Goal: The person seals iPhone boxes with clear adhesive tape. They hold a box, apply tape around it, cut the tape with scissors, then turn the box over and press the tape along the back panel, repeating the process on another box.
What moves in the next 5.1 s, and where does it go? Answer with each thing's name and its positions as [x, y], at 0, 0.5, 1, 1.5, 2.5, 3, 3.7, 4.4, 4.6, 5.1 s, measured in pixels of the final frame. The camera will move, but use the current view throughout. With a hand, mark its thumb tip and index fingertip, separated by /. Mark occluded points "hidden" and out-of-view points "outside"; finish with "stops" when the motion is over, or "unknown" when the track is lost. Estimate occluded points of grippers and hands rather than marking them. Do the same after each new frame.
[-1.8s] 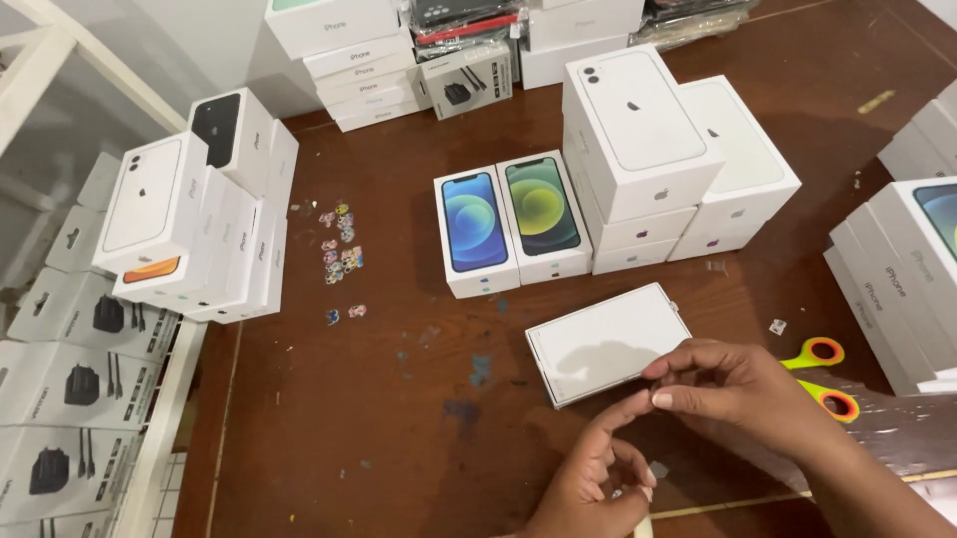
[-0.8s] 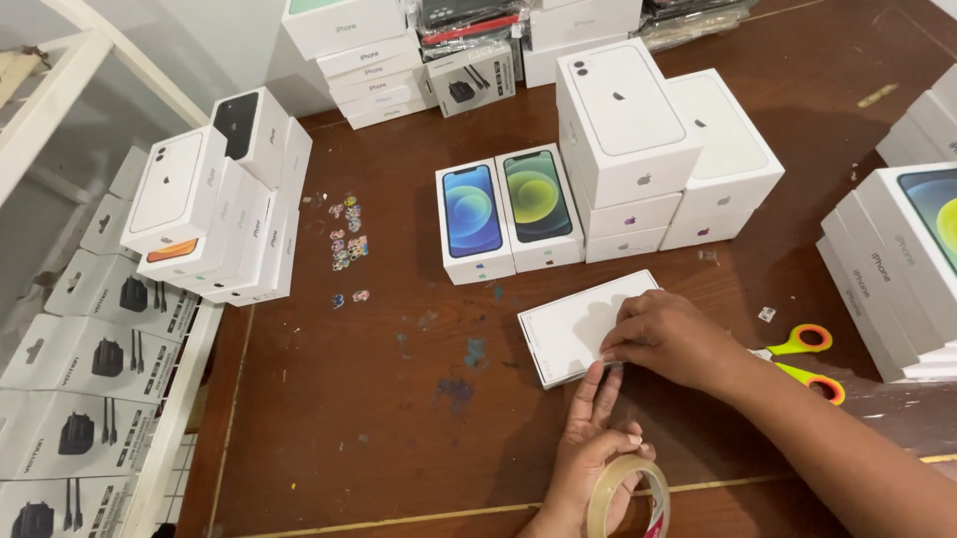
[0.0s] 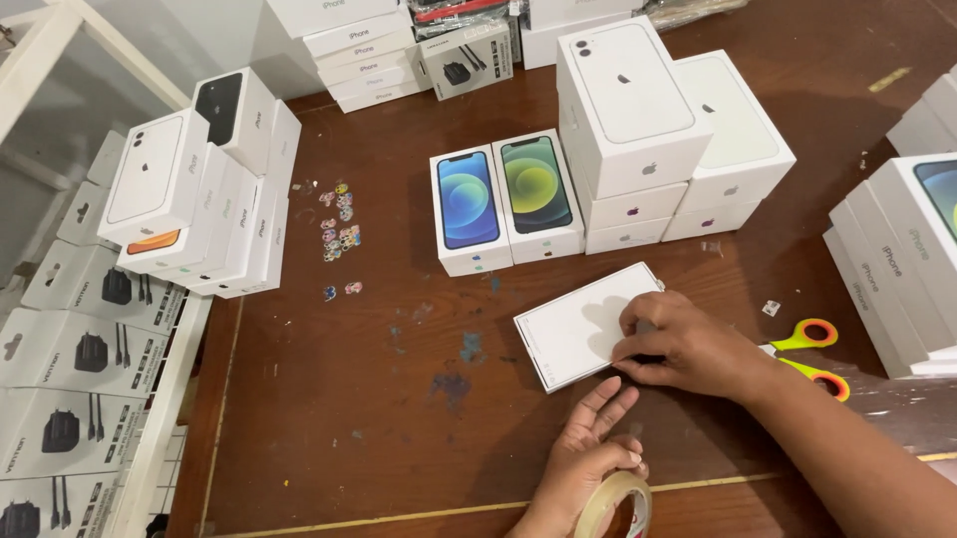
white iPhone box with green phone picture: [592, 326] [597, 314] [602, 317] [607, 313] [596, 315] [635, 321] [620, 349] [609, 347] stops
roll of clear tape: [613, 516] [568, 488] [493, 395] [487, 392] [484, 370] [479, 380] [477, 385] [508, 379] [516, 377] [483, 359]
left hand: [638, 457]/[619, 383] [586, 429]/[561, 349] [484, 333]/[452, 272] [478, 328]/[449, 270] [478, 308]/[454, 261] [472, 315]/[449, 270] [480, 327]/[451, 265] [490, 366]/[506, 363] [501, 335]/[492, 292] [480, 322]/[480, 285]
right hand: [622, 369]/[615, 356] [606, 358]/[610, 344] [645, 383]/[639, 257] [656, 356]/[675, 237] [642, 359]/[637, 250] [642, 282]/[667, 256] [542, 287]/[597, 255] [613, 329]/[613, 290] [618, 322]/[623, 288] [614, 323]/[615, 293]

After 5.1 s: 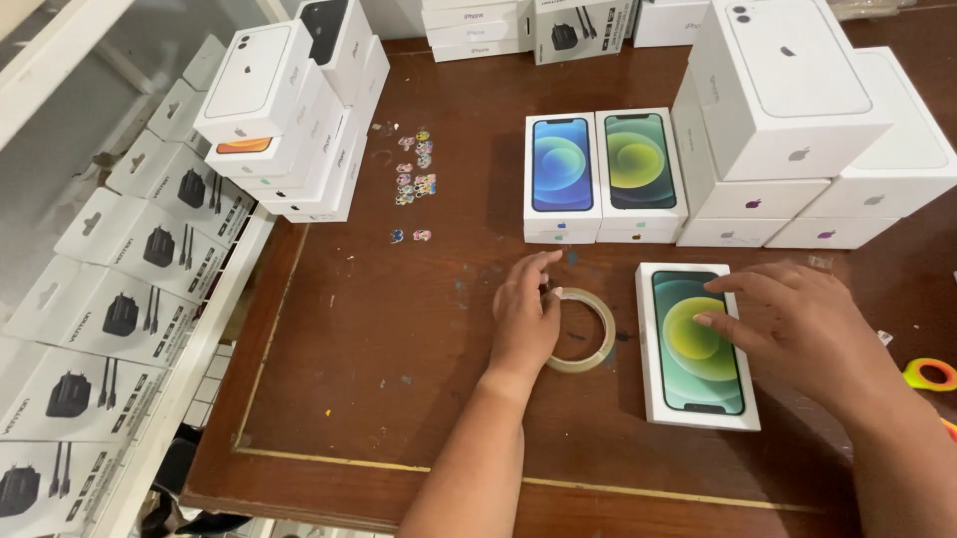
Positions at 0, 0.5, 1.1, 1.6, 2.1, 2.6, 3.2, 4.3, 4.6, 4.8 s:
white iPhone box with green phone picture: [695, 345] [695, 345] [721, 365] [679, 303] [621, 210] [556, 141] [562, 156] stops
left hand: [551, 296]/[561, 256] [593, 296]/[592, 266] [696, 422]/[683, 310] [579, 265]/[562, 247] [560, 203]/[534, 148] [529, 211]/[514, 170] [543, 224]/[519, 180] [546, 224]/[522, 180] [546, 223]/[525, 180] [552, 226]/[509, 175]
right hand: [708, 321]/[712, 290] [746, 300]/[732, 274] [711, 296]/[748, 283] [746, 327]/[764, 280] [653, 213]/[667, 167] [575, 141]/[603, 102] [567, 228]/[562, 169] [577, 226]/[569, 169] [575, 227]/[569, 170] [571, 228]/[573, 144]

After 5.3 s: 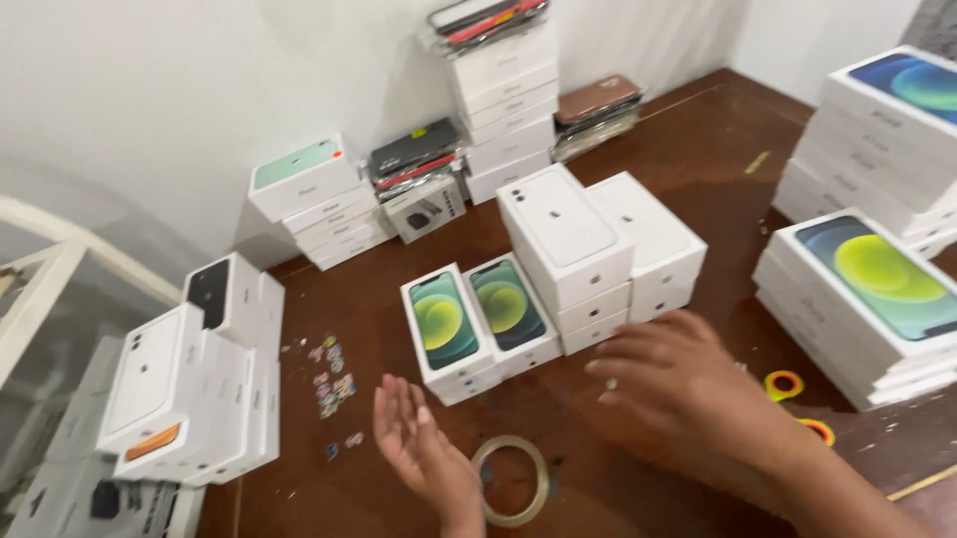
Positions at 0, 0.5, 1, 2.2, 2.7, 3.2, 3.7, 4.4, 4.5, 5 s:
white iPhone box with green phone picture: [875, 281] [890, 281] [799, 342] [594, 463] [594, 494] outside [604, 447] [605, 449] [604, 449] [617, 452]
left hand: [420, 415]/[381, 395] [794, 315]/[803, 304] [709, 333]/[704, 317] [573, 434]/[596, 430] [555, 442]/[573, 416] [564, 482]/[600, 444] [523, 445]/[534, 397] [517, 428]/[559, 399] [532, 434]/[552, 394] [596, 444]/[595, 427]
right hand: [604, 401]/[591, 367] [855, 343]/[947, 262] [839, 403]/[898, 294] [603, 367]/[595, 375] [656, 383]/[585, 360] [680, 520]/[622, 473] [660, 403]/[604, 337] [600, 384]/[599, 388] [601, 384]/[599, 392] [623, 410]/[619, 389]

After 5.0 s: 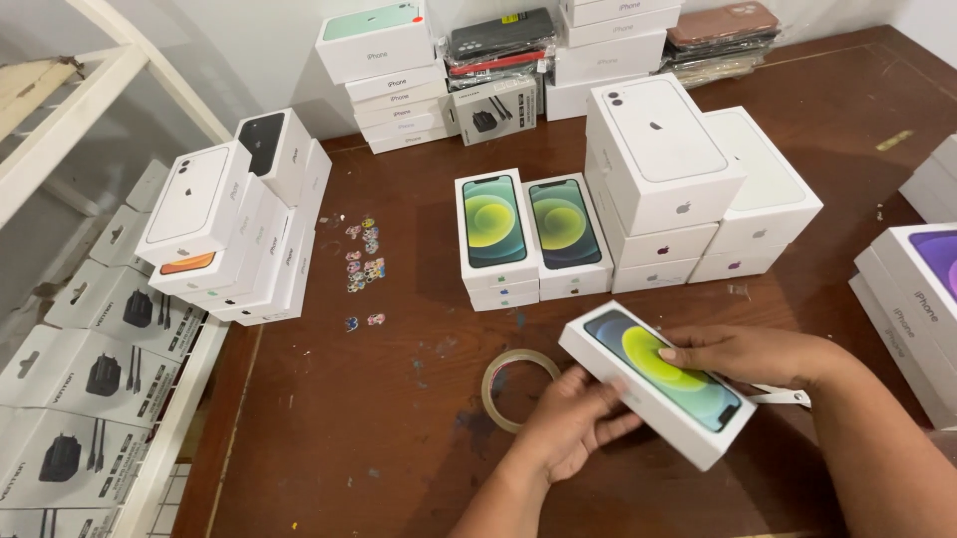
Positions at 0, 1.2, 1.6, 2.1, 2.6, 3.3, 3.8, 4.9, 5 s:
white iPhone box with green phone picture: [658, 381] [659, 364] [640, 372] [630, 345] [675, 404] [692, 370] [667, 378] stops
left hand: [621, 380]/[622, 366] [602, 364]/[617, 356] [622, 394]/[603, 343] [601, 367]/[582, 318] [600, 400]/[571, 343] [629, 411]/[629, 380] [627, 421]/[621, 373] [633, 434]/[639, 379] [631, 434]/[636, 378]
right hand: [662, 353]/[657, 337] [660, 336]/[636, 321] [655, 347]/[648, 292] [653, 321]/[634, 280] [631, 369]/[612, 387] [709, 288]/[699, 272] [713, 306]/[686, 292] [712, 290]/[692, 290] [712, 291]/[690, 291]

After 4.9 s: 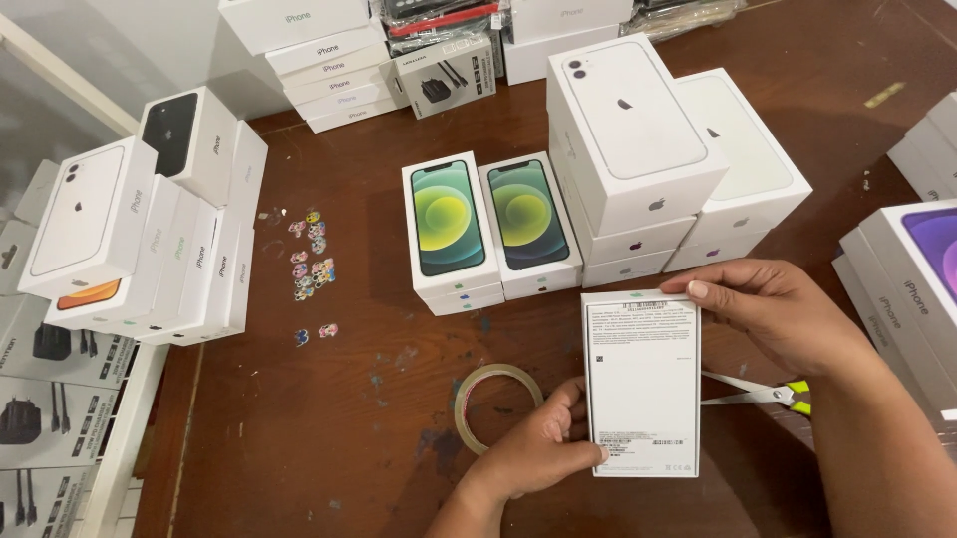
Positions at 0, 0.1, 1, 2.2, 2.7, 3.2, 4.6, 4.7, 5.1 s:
left hand: [606, 452]/[612, 385] [604, 452]/[610, 384] [595, 442]/[604, 378] [595, 441]/[606, 376] [595, 441]/[603, 374] [596, 440]/[603, 373] [587, 403]/[600, 368] stops
right hand: [689, 291]/[667, 289] [689, 293]/[665, 290] [662, 280]/[640, 274] [656, 285]/[638, 274] [657, 286]/[638, 275] [658, 286]/[638, 275] [673, 286]/[658, 274] stops

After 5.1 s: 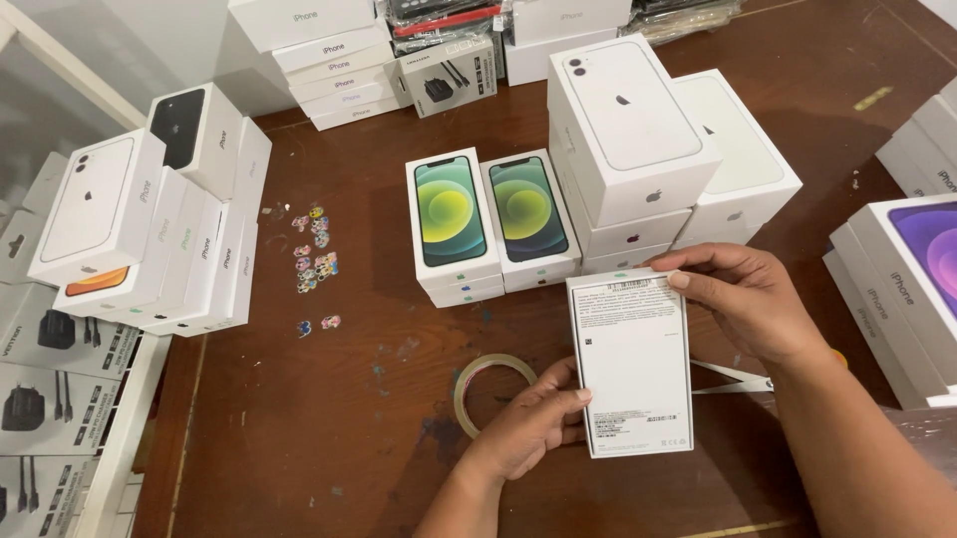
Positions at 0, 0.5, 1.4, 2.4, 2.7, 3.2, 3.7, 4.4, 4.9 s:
left hand: [586, 392]/[597, 359] [587, 392]/[599, 359] [588, 396]/[599, 360] [601, 427]/[605, 361] [601, 430]/[607, 362] [603, 427]/[607, 360] [581, 390]/[581, 337] stops

